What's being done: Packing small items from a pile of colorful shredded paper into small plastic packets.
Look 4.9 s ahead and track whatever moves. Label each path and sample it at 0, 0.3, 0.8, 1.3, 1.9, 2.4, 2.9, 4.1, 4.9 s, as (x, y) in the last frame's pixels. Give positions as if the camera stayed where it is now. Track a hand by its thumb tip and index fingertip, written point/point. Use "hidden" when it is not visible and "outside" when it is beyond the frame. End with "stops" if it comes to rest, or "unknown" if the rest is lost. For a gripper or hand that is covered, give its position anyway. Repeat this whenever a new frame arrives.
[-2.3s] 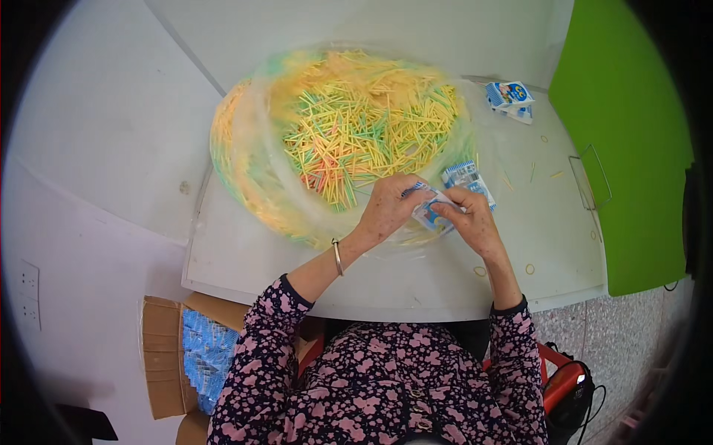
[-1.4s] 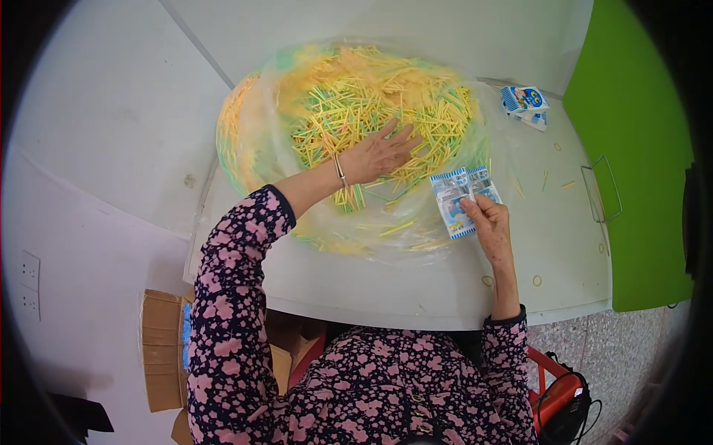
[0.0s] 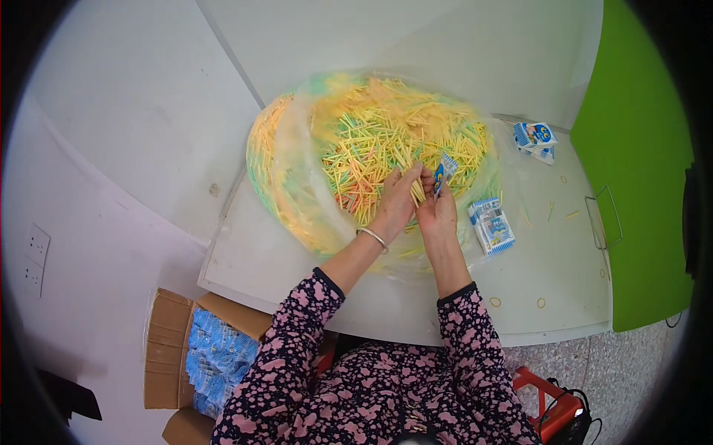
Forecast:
blue and white plastic packet: (443, 175) (443, 173) (437, 182) (435, 213) (433, 213) (427, 205) (432, 205) (432, 260) (432, 260)
blue and white plastic packet: (491, 226) (491, 226) (491, 226) (491, 226) (491, 226) (491, 226) (491, 226) (494, 213) (491, 197)
bunch of yellow sticks: (414, 187) (408, 178) (391, 165) (415, 169) (429, 207) (429, 214) (432, 213) (432, 266) (432, 266)
left hand: (420, 168)/(425, 170) (422, 175)/(420, 170) (386, 138)/(397, 150) (407, 134)/(436, 158) (438, 196)/(433, 171) (432, 200)/(432, 177) (430, 205)/(432, 180) (453, 206)/(447, 189) (484, 186)/(481, 181)
right hand: (443, 176)/(434, 172) (441, 177)/(433, 174) (447, 182)/(441, 182) (442, 211)/(435, 216) (441, 213)/(433, 210) (431, 215)/(424, 209) (430, 216)/(424, 208) (510, 204)/(514, 205) (492, 202)/(496, 190)

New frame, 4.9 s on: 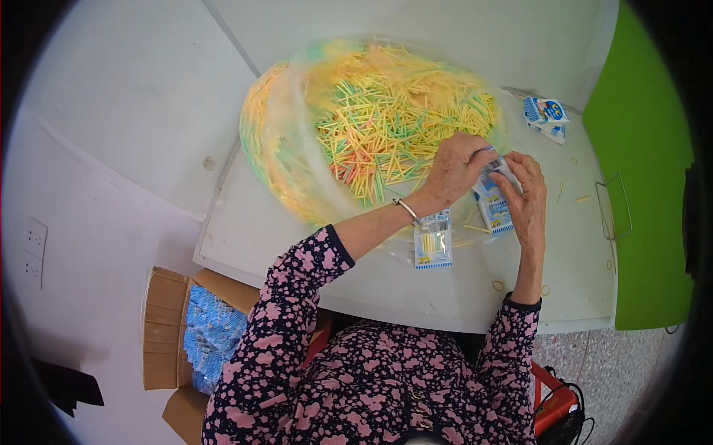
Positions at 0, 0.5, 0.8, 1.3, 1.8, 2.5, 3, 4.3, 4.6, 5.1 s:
blue and white plastic packet: (498, 172) (504, 160) (497, 164) (492, 185) (502, 175) (484, 193) (493, 188) (490, 184) (484, 184) (448, 144)
bunch of yellow and green sticks: hidden hidden hidden hidden hidden hidden hidden hidden (370, 152) (392, 142)
left hand: (491, 160)/(488, 155) (497, 148)/(502, 137) (489, 140)/(494, 131) (487, 163)/(484, 158) (485, 172)/(484, 158) (475, 182)/(462, 178) (460, 159)/(453, 154) (367, 186)/(357, 182) (368, 166)/(362, 168) (394, 121)/(399, 127)
right hand: (499, 178)/(503, 166) (511, 158)/(513, 148) (505, 151)/(506, 147) (503, 173)/(504, 165) (507, 169)/(506, 177) (485, 191)/(487, 199) (500, 190)/(496, 201) (495, 182)/(497, 202) (488, 181)/(488, 199) (443, 151)/(431, 149)

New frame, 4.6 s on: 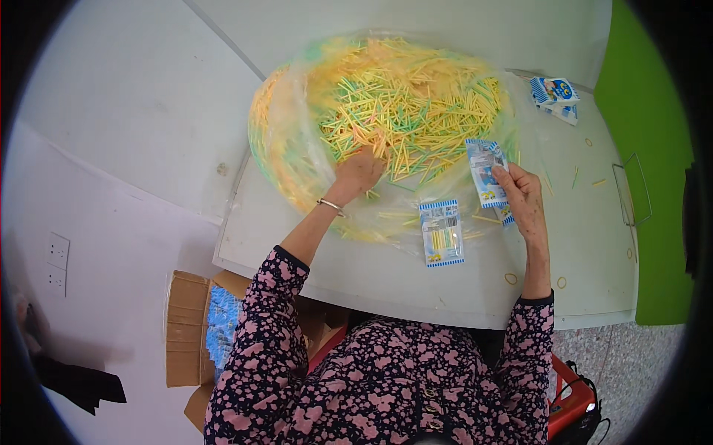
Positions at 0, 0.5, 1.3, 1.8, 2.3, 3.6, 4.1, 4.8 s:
blue and white plastic packet: (488, 172) (451, 134) (436, 135) (434, 180) (439, 189) (457, 164) (447, 169) (432, 184)
bunch of yellow and green sticks: (378, 147) (394, 135) (382, 120) (405, 130) (410, 144) (457, 174) (447, 177) (432, 192)
left hand: (377, 161)/(371, 163) (395, 114)/(401, 120) (370, 98)/(384, 106) (392, 93)/(414, 109) (403, 110)/(419, 129) (387, 171)/(381, 166) (376, 166)/(367, 167) (422, 133)/(427, 138)
right hand: (496, 169)/(498, 188) (449, 141)/(436, 139) (448, 133)/(442, 137) (443, 174)/(437, 188) (444, 185)/(439, 197) (454, 176)/(448, 173) (446, 179)/(439, 179) (434, 191)/(427, 193)

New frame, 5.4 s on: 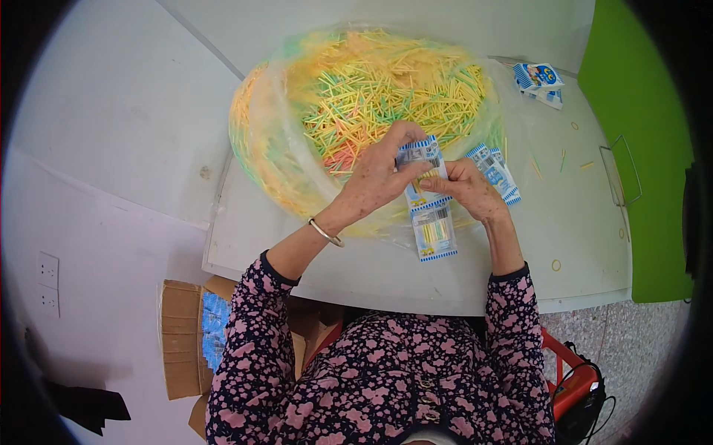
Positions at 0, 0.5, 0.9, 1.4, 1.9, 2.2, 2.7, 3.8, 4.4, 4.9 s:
blue and white plastic packet: (423, 174) (429, 224) (425, 229) stops
blue and white plastic packet: (495, 175) (487, 175) (489, 174) (485, 167) (444, 173) (432, 173) (457, 149) (457, 150) (446, 111) (440, 107)
bunch of yellow and green sticks: (424, 182) (427, 233) stops
bunch of pink sticks: hidden hidden hidden hidden hidden hidden hidden (352, 133) (396, 119) (400, 115)
left hand: (425, 163)/(419, 141) (430, 218)/(430, 191) (434, 199)/(435, 170) (469, 151)/(455, 136) (435, 151)/(433, 147) (423, 150)/(421, 147) (351, 168)/(342, 157) (344, 140)/(342, 132) (397, 106)/(411, 113) (416, 115)/(415, 111)
right hand: (422, 183)/(416, 182) (490, 171)/(499, 165) (495, 170)/(504, 165) (494, 153)/(494, 146) (448, 166)/(448, 172) (438, 168)/(436, 168) (466, 149)/(461, 155) (464, 151)/(462, 159) (438, 117)/(427, 114) (437, 113)/(426, 110)

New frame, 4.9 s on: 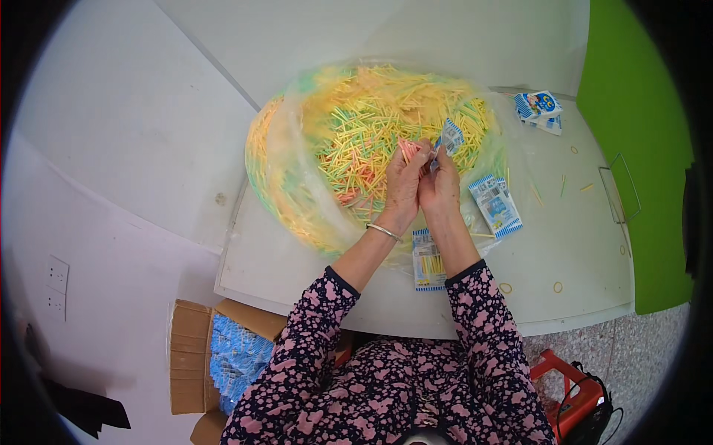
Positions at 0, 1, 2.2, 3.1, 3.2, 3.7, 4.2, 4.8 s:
blue and white plastic packet: (447, 142) (430, 174) (435, 202) (435, 198) (435, 197) (435, 198) (429, 175) (451, 169)
bunch of pink sticks: (410, 150) (381, 129) (407, 154) (393, 159) (393, 157) (432, 193) (431, 183) (452, 175)
left hand: (424, 150)/(424, 147) (373, 104)/(383, 111) (410, 134)/(428, 145) (396, 142)/(410, 151) (391, 139)/(407, 149) (417, 155)/(431, 159) (420, 163)/(416, 142) (400, 179)/(405, 164)
right hand: (444, 147)/(433, 144) (437, 174)/(432, 180) (441, 201)/(434, 206) (443, 195)/(439, 203) (443, 196)/(441, 204) (441, 196)/(433, 198) (436, 193)/(429, 176) (452, 181)/(445, 175)

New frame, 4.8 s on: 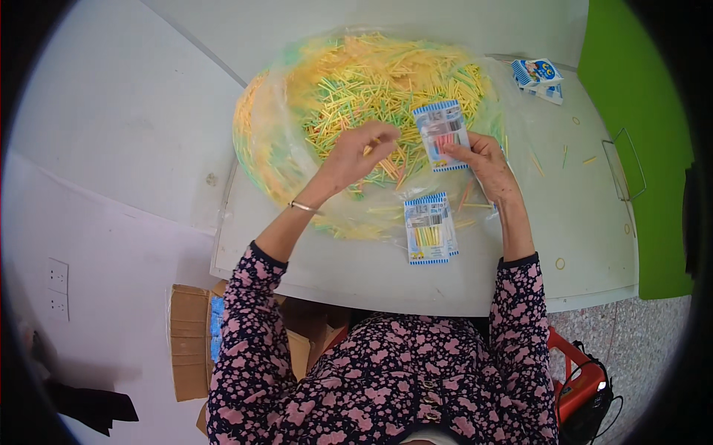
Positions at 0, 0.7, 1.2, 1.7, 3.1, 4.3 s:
blue and white plastic packet: (443, 136) (437, 139) (425, 156) (426, 164) (430, 203) (426, 223)
blue and white plastic packet: (502, 170) (502, 170) (502, 170) (502, 170) (502, 170) (448, 167)
bunch of pink sticks: (446, 142) (437, 148) (427, 164) (425, 168) (428, 214) (422, 230)
few yellow and orange sticks: hidden (391, 156) (395, 101) (428, 147) (440, 213) (435, 227)
left hand: (390, 148)/(395, 132) (387, 163)/(389, 158) (394, 96)/(388, 76) (420, 132)/(421, 118) (432, 199)/(426, 173) (447, 135)/(446, 124)
right hand: (445, 148)/(437, 142) (442, 150)/(434, 146) (432, 165)/(426, 164) (430, 166)/(422, 166) (495, 159)/(496, 154) (455, 159)/(456, 149)

